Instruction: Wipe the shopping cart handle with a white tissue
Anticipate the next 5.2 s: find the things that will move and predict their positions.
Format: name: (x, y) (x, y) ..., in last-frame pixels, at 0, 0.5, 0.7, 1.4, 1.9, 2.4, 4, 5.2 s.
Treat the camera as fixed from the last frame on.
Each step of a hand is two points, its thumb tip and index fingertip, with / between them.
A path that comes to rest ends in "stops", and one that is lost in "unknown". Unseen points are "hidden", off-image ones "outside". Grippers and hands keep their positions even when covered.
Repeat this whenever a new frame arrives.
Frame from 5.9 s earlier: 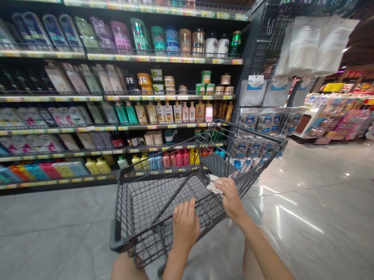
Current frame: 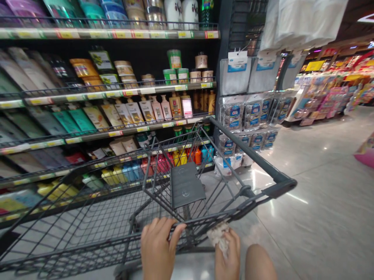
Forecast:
crumpled white tissue: (219, 236) (247, 209) (231, 215) (204, 224) (197, 236) (207, 229) (194, 236) (189, 237)
dark grey wire shopping cart: (161, 202) (162, 200) (163, 198) (163, 192) (163, 193) (162, 193) (161, 193) (155, 193)
left hand: (183, 225)/(176, 228) (188, 217)/(181, 222) (189, 214)/(182, 220) (187, 203)/(181, 208) (186, 206)/(180, 211) (186, 206)/(180, 211) (186, 205)/(181, 207) (162, 259)/(169, 232)
right hand: (221, 242)/(220, 235) (241, 214)/(247, 204) (228, 220)/(232, 210) (205, 231)/(203, 223) (196, 232)/(199, 228) (207, 225)/(209, 222) (193, 223)/(195, 230) (188, 231)/(193, 235)

